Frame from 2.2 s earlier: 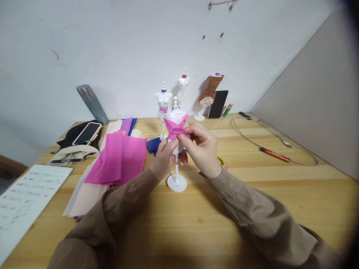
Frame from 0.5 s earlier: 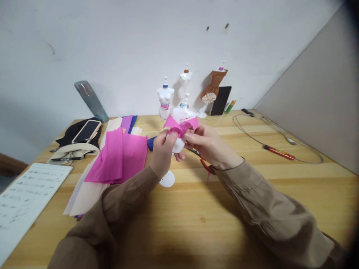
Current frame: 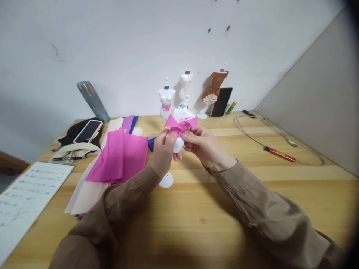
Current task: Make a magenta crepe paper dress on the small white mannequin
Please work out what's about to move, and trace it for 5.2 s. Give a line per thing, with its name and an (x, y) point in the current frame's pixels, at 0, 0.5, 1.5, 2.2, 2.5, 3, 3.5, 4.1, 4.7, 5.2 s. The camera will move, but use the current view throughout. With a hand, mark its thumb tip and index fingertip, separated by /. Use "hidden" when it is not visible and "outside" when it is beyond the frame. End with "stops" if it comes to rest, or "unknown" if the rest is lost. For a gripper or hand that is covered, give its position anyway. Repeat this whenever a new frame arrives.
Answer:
left hand: (177, 130)/(179, 138) (175, 128)/(175, 134) (179, 131)/(177, 135) (179, 134)/(180, 141) (189, 140)/(175, 139) (182, 141)/(177, 139) (175, 129)/(173, 133) (184, 134)/(180, 133) (166, 121)/(165, 118) (166, 122)/(167, 123)

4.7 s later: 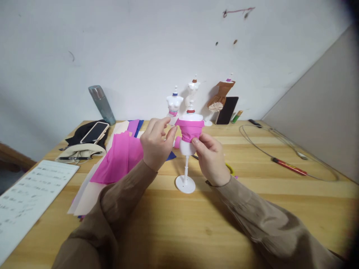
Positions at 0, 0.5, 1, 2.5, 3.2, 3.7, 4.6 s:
small white mannequin with magenta paper bodice: (188, 141) (188, 141) (187, 137) (194, 141) (180, 139) (185, 141) (189, 141)
left hand: (174, 126)/(173, 123) (174, 127)/(175, 128) (191, 138)/(194, 136) (197, 144)/(192, 144) (183, 136)/(187, 145) (187, 139)/(193, 133) (177, 131)/(176, 126)
right hand: (191, 138)/(188, 135) (190, 139)/(186, 136) (188, 141)/(186, 133) (207, 139)/(207, 139) (190, 140)/(192, 142) (188, 137)/(193, 143) (195, 130)/(183, 139)

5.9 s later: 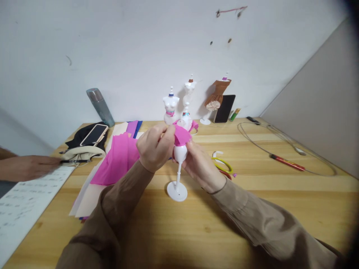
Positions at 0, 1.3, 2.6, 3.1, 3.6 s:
small white mannequin with magenta paper bodice: (181, 145) (182, 144) (186, 140) (185, 142) (174, 141)
left hand: (168, 131)/(177, 128) (179, 139)/(183, 136) (185, 137)/(182, 148) (186, 136)/(181, 150) unknown

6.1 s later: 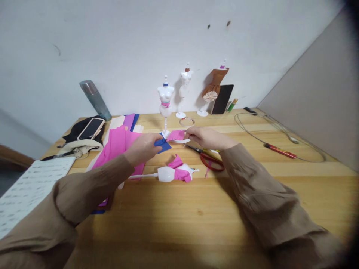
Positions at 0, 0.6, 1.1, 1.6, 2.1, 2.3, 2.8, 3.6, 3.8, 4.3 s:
white tape roll: (181, 140) (177, 138) (175, 137) (176, 137) (178, 134) (182, 133) (180, 129) (182, 133) (185, 134) (187, 136)
scissors with red and yellow handles: (207, 156) (207, 156) (207, 156) (207, 156) (207, 156) (207, 156) (207, 156) (226, 167) (218, 166) (214, 160)
small magenta paper piece: (176, 135) (152, 142) (154, 145) (155, 150) (158, 156) hidden hidden hidden hidden hidden
left hand: (161, 147)/(164, 146) (150, 149)/(152, 132) (167, 145)/(167, 151) (168, 142)/(166, 148) (172, 140)/(168, 143) (172, 139)/(175, 142) (175, 140)/(172, 143) (181, 146)/(174, 148) (182, 146)/(176, 149) (182, 149)/(176, 151)
right hand: (188, 139)/(187, 141) (185, 136)/(186, 141) (183, 134)/(184, 142) (183, 135)/(184, 140) (194, 124)/(187, 128) (204, 119)/(200, 116) (212, 160)/(201, 152) (235, 168)/(203, 167) (229, 163)/(202, 170) (221, 157)/(202, 163)

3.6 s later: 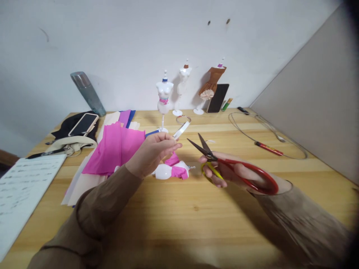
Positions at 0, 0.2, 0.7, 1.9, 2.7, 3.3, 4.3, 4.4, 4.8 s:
white tape roll: (181, 130) (184, 131) (187, 133) (186, 133) (173, 131) (177, 132) (178, 135) stops
scissors with red and yellow handles: (223, 164) (217, 163) (214, 157) (213, 160) (206, 149) (195, 142) (190, 143) stops
curled white tape backing strip: (210, 141) (210, 141) (210, 141) (210, 141) hidden hidden hidden hidden (204, 163)
thin magenta paper sliver: (205, 169) (205, 169) (205, 169) (205, 169) (205, 169) (205, 169) (205, 169) (205, 169) (205, 177)
left hand: (180, 144)/(173, 146) (182, 144)/(175, 146) (181, 146)/(175, 148) (186, 150)/(176, 151) (175, 143)/(169, 144) (178, 144)/(169, 146) (180, 146)/(171, 146) stops
right hand: (232, 165)/(201, 164) (227, 160)/(200, 167) (220, 154)/(200, 160) (207, 159)/(195, 164) (211, 152)/(202, 144) (195, 142)/(194, 140) (200, 137)/(194, 136) unknown

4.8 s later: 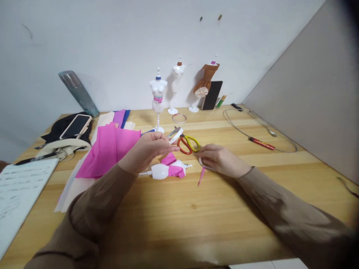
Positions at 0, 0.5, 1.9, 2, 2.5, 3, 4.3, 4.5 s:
white tape roll: (175, 135) (179, 138) (189, 141) (191, 142) (188, 145) stops
short piece of white tape: hidden hidden (162, 138) (164, 139) (177, 146) (181, 150) (177, 164) (177, 164)
curled white tape backing strip: (201, 161) (222, 175) (222, 175) (222, 175) hidden hidden hidden hidden
thin magenta paper sliver: (201, 176) (204, 185) stops
left hand: (176, 146)/(167, 146) (182, 152)/(170, 154) (166, 143)/(166, 146) (166, 144)/(166, 147) (173, 152)/(171, 154) (174, 156)/(174, 160) (169, 162)/(172, 168) (170, 163)/(171, 167)
right hand: (203, 159)/(198, 162) (210, 143)/(200, 140) (193, 149)/(191, 150) (192, 145)/(190, 145) (182, 146)/(181, 141) (184, 148)/(189, 153) (183, 165)/(186, 173) (183, 165)/(184, 172)

